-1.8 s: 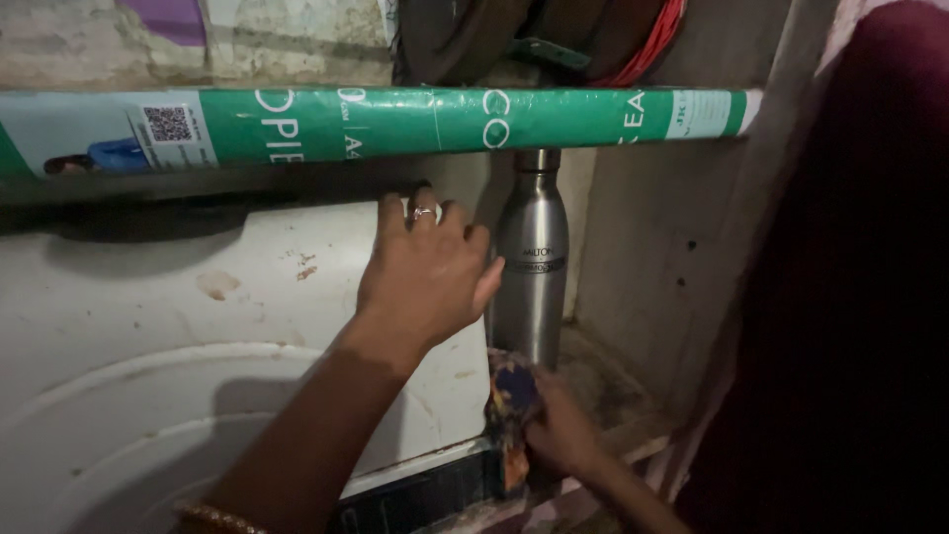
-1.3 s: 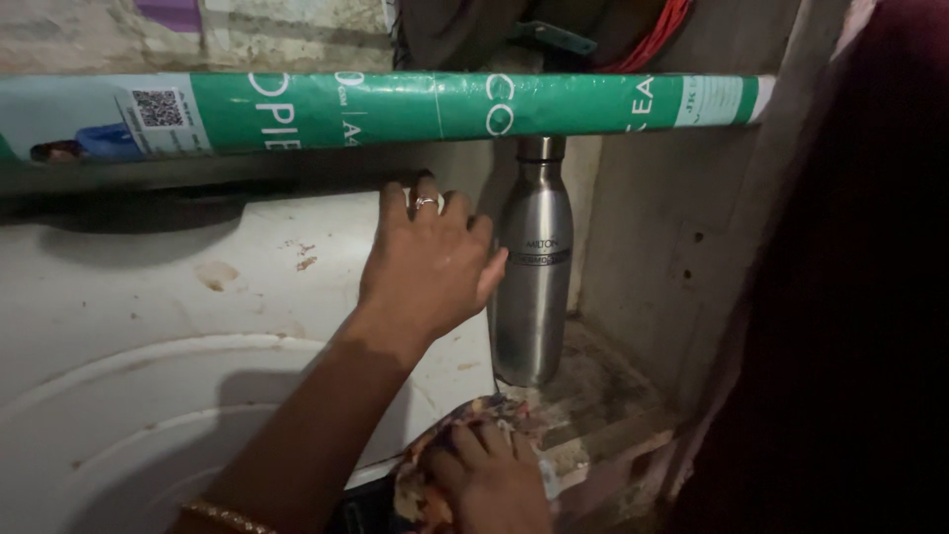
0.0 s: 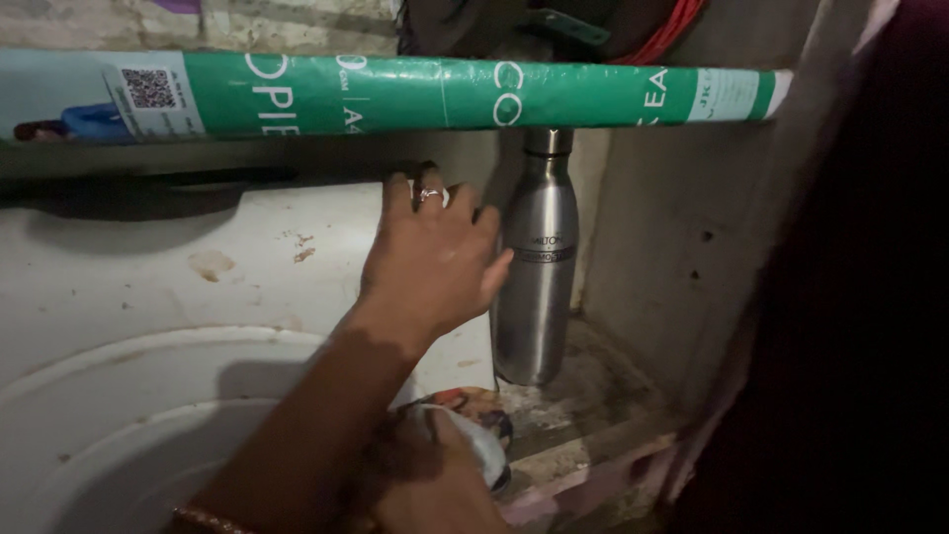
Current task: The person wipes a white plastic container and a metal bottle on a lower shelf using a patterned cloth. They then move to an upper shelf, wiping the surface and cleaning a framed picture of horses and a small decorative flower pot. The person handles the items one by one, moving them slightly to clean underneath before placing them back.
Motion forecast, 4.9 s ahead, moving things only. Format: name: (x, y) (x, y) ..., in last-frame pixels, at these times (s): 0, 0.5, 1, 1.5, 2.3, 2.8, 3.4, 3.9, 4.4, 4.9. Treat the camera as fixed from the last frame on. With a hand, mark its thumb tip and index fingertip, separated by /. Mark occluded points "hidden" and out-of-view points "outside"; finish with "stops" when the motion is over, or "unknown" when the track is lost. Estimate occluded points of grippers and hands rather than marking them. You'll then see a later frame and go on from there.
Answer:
multicolored patterned cloth: (452, 433) (504, 436) (492, 478) (443, 494) (52, 288) outside (4, 315) (167, 322) (144, 320) (88, 339)
left hand: (507, 258)/(472, 224) (507, 257)/(476, 224) (479, 293)/(486, 229) (407, 368)/(403, 294) (197, 317)/(187, 216) (116, 295)/(30, 230) (119, 239)/(104, 237) (194, 248)/(199, 252) (173, 228)/(170, 221) (126, 264)/(132, 227)
right hand: (366, 491)/(351, 457) (508, 466)/(482, 425) (519, 433)/(502, 397) (482, 440)/(459, 417) (324, 250)/(320, 183) (333, 252)/(332, 186) (337, 258)/(334, 201) (263, 210)/(296, 218) (227, 202)/(245, 186) (235, 202)/(262, 193)

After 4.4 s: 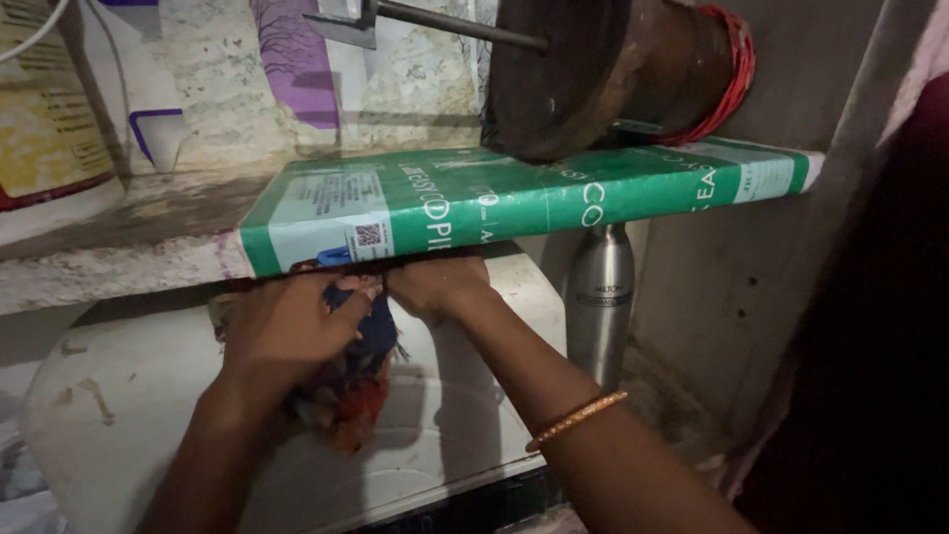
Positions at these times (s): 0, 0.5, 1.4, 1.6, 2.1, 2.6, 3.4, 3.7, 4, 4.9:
multicolored patterned cloth: (344, 356) (322, 370) (92, 417) (134, 396) (166, 378) (138, 385) (131, 382) (179, 404) (58, 442) (351, 383)
left hand: (366, 291)/(353, 283) (346, 319)/(341, 292) (128, 343)/(95, 340) (171, 328)/(140, 334) (198, 316)/(174, 312) (155, 302)/(118, 295) (174, 313)/(147, 323) (243, 372)/(228, 317) (112, 411)/(67, 376) (412, 407)/(406, 339)
right hand: (385, 266)/(389, 250) (388, 265)/(398, 254) (355, 291)/(364, 260) (350, 294)/(357, 258) (316, 293)/(315, 282) (320, 300)/(317, 283) (301, 297)/(297, 281) (320, 320)/(346, 306) (391, 335)/(409, 294) (512, 260)/(522, 203)

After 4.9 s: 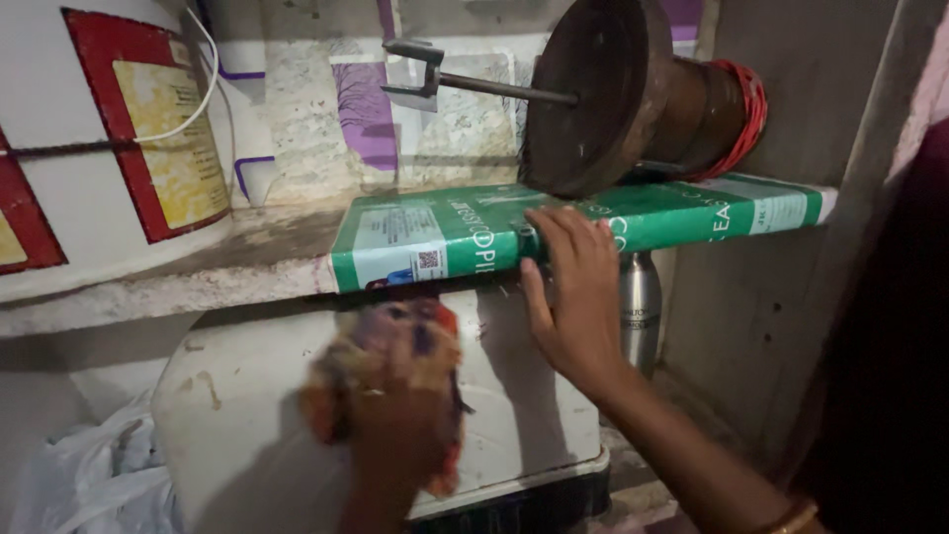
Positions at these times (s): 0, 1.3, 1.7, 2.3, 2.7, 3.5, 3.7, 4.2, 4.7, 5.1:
multicolored patterned cloth: (393, 371) (392, 229) (442, 241) (429, 211) (507, 202) (587, 95) (568, 102) (491, 111) (506, 190) (510, 187)
left hand: (445, 394)/(440, 334) (439, 234)/(420, 195) (468, 216)/(436, 197) (398, 159)/(397, 146) (404, 147)/(354, 99) (452, 154)/(403, 61) (436, 140)/(361, 72) (422, 148)/(375, 89) (420, 150)/(363, 84) (433, 137)/(377, 58)
right hand: (529, 265)/(537, 217) (569, 216)/(562, 194) (468, 252)/(467, 157) (437, 241)/(445, 213) (515, 204)/(510, 174) (599, 116)/(576, 90) (553, 157)/(542, 114) (517, 146)/(489, 107) (528, 199)/(509, 175) (533, 204)/(518, 175)

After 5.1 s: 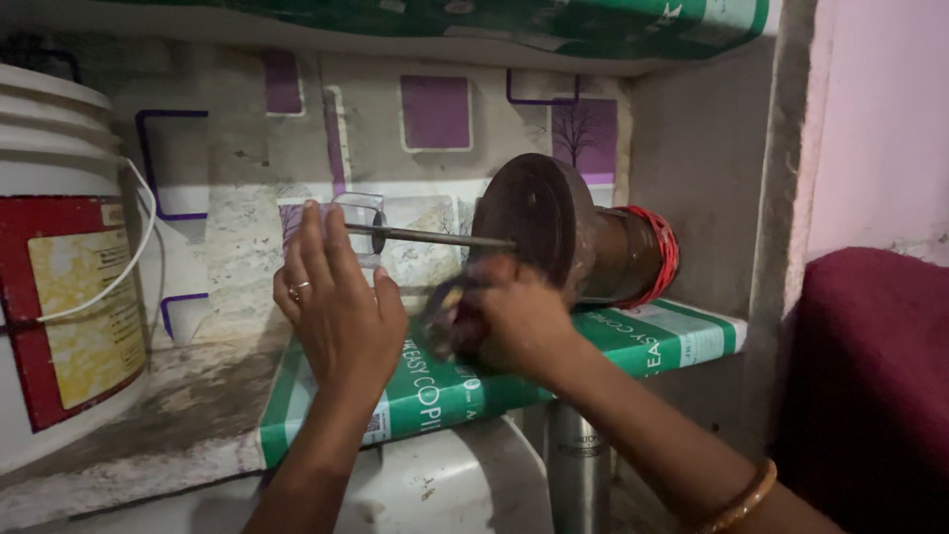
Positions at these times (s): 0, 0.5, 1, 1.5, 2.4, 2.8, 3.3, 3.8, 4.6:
multicolored patterned cloth: (460, 314) (453, 290) (448, 325) (549, 338) (494, 350) (441, 321) (303, 331) (400, 322) (351, 370)
left hand: (383, 273)/(332, 208) (433, 295)/(435, 262) (422, 297)/(431, 279) (462, 300)/(452, 278) (505, 408)/(471, 291) (455, 342)/(438, 286) (329, 361)/(307, 320) (414, 347)/(406, 296) (348, 388)/(328, 360)
right hand: (481, 332)/(467, 302) (431, 329)/(427, 282) (445, 343)/(448, 328) (535, 300)/(520, 302) (488, 345)/(469, 331) (500, 267)/(494, 263) (470, 352)/(477, 346) (455, 345)/(453, 289) (488, 349)/(460, 322)

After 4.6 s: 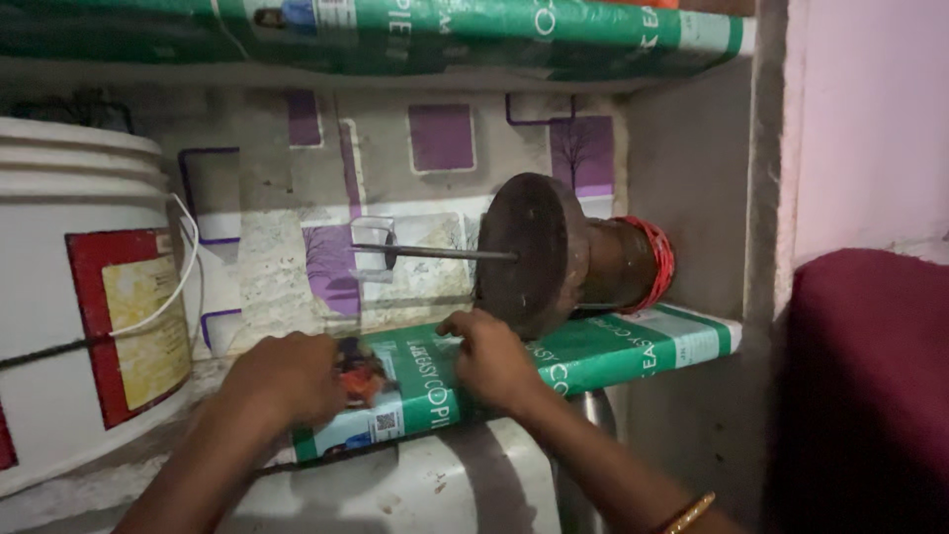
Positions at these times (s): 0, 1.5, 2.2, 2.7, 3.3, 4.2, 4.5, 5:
multicolored patterned cloth: (344, 374) outside outside (354, 75) (453, 223) (470, 210) (394, 221) (486, 199)
left hand: (341, 389)/(324, 365) outside outside (375, 87)/(338, 56) (452, 244)/(457, 217) (469, 233)/(484, 210) (421, 247)/(412, 212) (512, 223)/(517, 195)
right hand: (469, 352)/(443, 328) (428, 51)/outside (412, 60)/outside (448, 127)/(439, 108) (470, 247)/(472, 241) (541, 223)/(542, 210) (546, 216)/(550, 207) (547, 220)/(558, 194)

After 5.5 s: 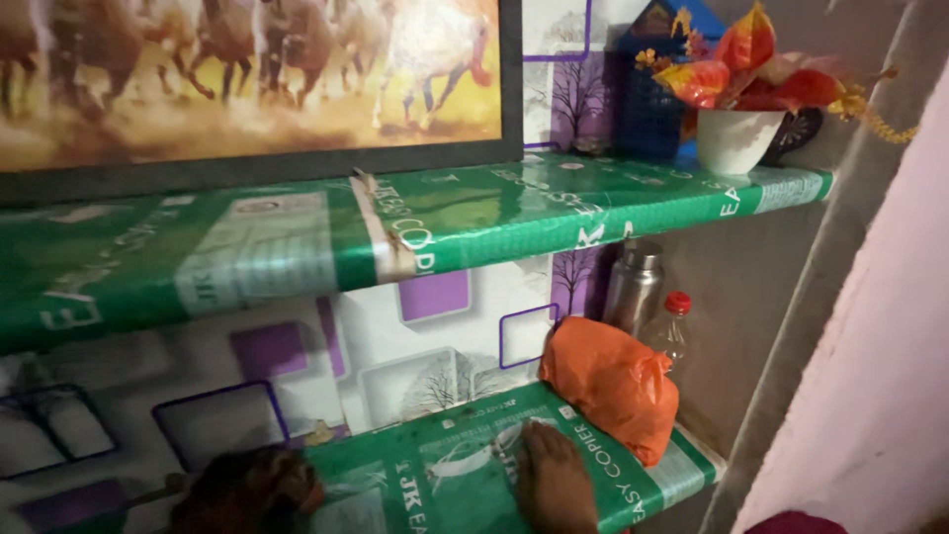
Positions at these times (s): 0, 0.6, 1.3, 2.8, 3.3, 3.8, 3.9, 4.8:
multicolored patterned cloth: (252, 487) (220, 498) outside outside outside (476, 406) (516, 412) (444, 451)
left hand: (297, 462)/(278, 433) (336, 486)/(349, 444) (318, 499)/(338, 471) outside (309, 497)/(316, 493) (348, 461)/(317, 406) (362, 451)/(341, 391) (329, 393)/(344, 341)
right hand: (521, 455)/(528, 426) (348, 504)/(361, 472) (320, 532)/(340, 488) outside/(341, 502) outside/(352, 467) (486, 429)/(488, 364) (523, 444)/(524, 381) (460, 518)/(439, 477)

